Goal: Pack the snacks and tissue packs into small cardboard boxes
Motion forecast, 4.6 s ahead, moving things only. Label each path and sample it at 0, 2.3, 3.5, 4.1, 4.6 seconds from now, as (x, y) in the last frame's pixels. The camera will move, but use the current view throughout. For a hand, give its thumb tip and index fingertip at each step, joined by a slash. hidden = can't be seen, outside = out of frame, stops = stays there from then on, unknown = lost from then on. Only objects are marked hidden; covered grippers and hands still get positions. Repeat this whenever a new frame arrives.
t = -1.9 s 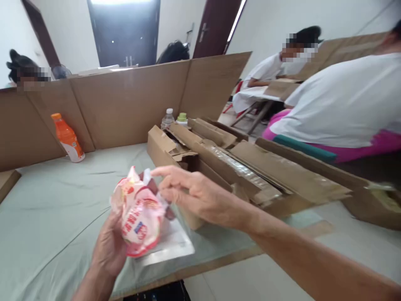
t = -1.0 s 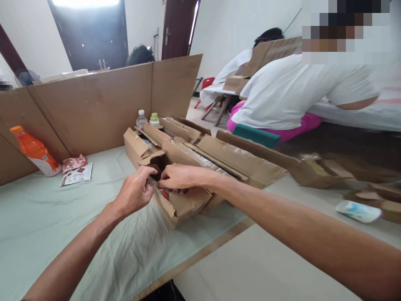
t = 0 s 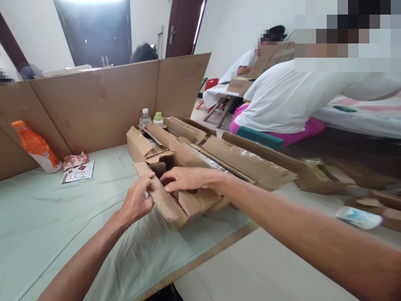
red snack bag bunched with white patterned sachets: hidden hidden (137, 143) (113, 103) (59, 179)
left hand: (148, 196)/(154, 193) (111, 164)/(110, 153) (143, 152)/(140, 152) (129, 172)/(130, 156) (130, 161)/(136, 155)
right hand: (167, 189)/(160, 188) (154, 151)/(152, 152) (137, 146)/(140, 143) (121, 103)/(123, 106) (169, 126)/(167, 130)

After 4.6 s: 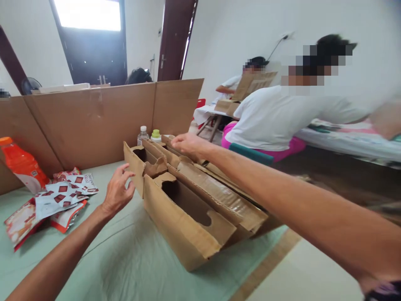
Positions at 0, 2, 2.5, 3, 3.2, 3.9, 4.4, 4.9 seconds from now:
purple tissue pack: hidden (162, 156) (169, 128) (103, 169) stops
purple tissue pack: hidden hidden hidden (157, 154) (155, 155) (97, 158) stops
small cardboard box with taped flap: (219, 196) (219, 196) (219, 196) (219, 196) (219, 196) (219, 196) (216, 192) (204, 200)
small cardboard box with notched flaps: hidden (159, 155) (168, 158) (165, 160) (163, 159) (166, 156) (166, 151) (169, 149)
left hand: (130, 183)/(136, 177) (163, 168)/(164, 166) (166, 169)/(165, 166) (166, 168)/(164, 164) (163, 168)/(164, 165) (164, 165)/(161, 161) (167, 157)/(175, 148) (196, 200)/(206, 205)
right hand: (171, 146)/(169, 150) (156, 165)/(164, 159) (160, 121)/(171, 106) (157, 159)/(158, 153) (158, 162)/(158, 156) (163, 126)/(158, 125) (239, 199)/(223, 192) (226, 195)/(219, 191)

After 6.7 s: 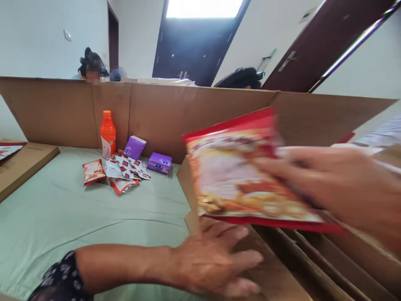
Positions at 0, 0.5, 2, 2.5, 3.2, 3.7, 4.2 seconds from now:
red and yellow snack bag: (241, 174) (119, 166) stops
red snack bag bunched with silver sachets: hidden hidden (347, 243) (274, 211) (198, 176) (132, 155) (132, 155)
small cardboard box with taped flap: hidden hidden (345, 273) (357, 275) (346, 271) (339, 268) (339, 268)
left hand: (260, 290)/(253, 256) (140, 243)/(149, 237) (378, 256)/(396, 276) (384, 270)/outside (142, 242)/(151, 239) (156, 229)/(163, 230) (281, 179)/(293, 181)
right hand: (223, 164)/(238, 179) (198, 153)/(192, 152) outside/(392, 263) unknown

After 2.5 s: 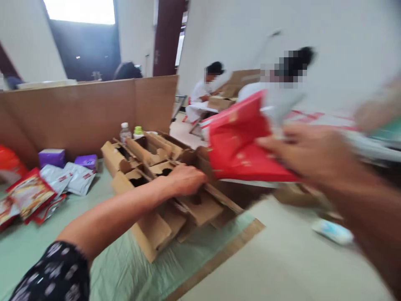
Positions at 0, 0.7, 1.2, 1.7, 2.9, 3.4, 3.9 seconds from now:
red snack bag bunched with silver sachets: (162, 173) (105, 174) (44, 188) stops
small cardboard box with upright flaps: (169, 145) hidden hidden hidden (172, 145) (178, 148) hidden
left hand: (194, 184)/(202, 188) (55, 277)/(67, 266) (66, 253)/(77, 246) (139, 155)/(146, 153) (163, 153)/(162, 150) (158, 149)/(165, 138) (26, 263)/(30, 240)

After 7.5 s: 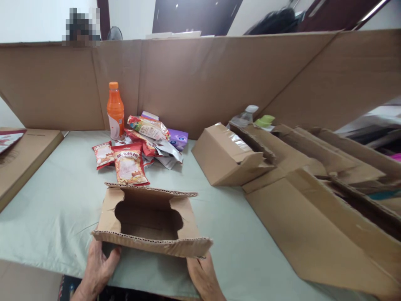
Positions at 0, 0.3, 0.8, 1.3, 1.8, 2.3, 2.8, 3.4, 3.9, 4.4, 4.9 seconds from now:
red and yellow snack bag: (130, 164) (130, 164) (130, 164) (130, 168) (146, 164) (155, 191) hidden (192, 189) (184, 210) (190, 217) (125, 236)
small open cardboard box: (150, 220) (149, 219) (142, 228) (148, 229) (140, 237) (140, 237) (140, 237) (162, 243) (147, 236) (149, 232) (147, 231)
left hand: (116, 243)/(115, 229) (114, 245)/(112, 232) (104, 253)/(101, 241) (106, 260)/(99, 235) (94, 262)/(80, 234) unknown
right hand: (181, 239)/(174, 225) (181, 239)/(173, 224) (190, 220)/(182, 220) (136, 179)/(140, 171) (159, 173)/(159, 169) unknown

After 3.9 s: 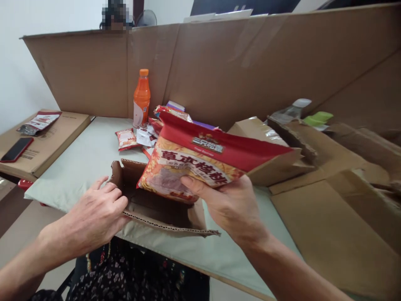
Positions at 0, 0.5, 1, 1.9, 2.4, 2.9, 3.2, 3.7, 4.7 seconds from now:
red and yellow snack bag: (200, 163) (205, 164) (142, 196) (158, 210) stops
white sachet with brown squares: (191, 141) (191, 141) (191, 141) (190, 138) (206, 140) (227, 153) (144, 194) (148, 190) (148, 190)
left hand: (124, 211)/(119, 218) (120, 210)/(117, 219) (119, 214)/(115, 220) (124, 211)/(134, 214) (121, 217)/(135, 209) (118, 215)/(122, 216) (116, 214)/(126, 211) (129, 215)/(136, 210) (129, 216)/(140, 208)
right hand: (178, 175)/(184, 161) (184, 177)/(183, 161) (163, 201)/(155, 197) (200, 145)/(197, 142) (208, 140)/(204, 144) (202, 171)/(187, 184) (159, 209)/(163, 210) (167, 194)/(159, 201) (201, 148)/(195, 144)

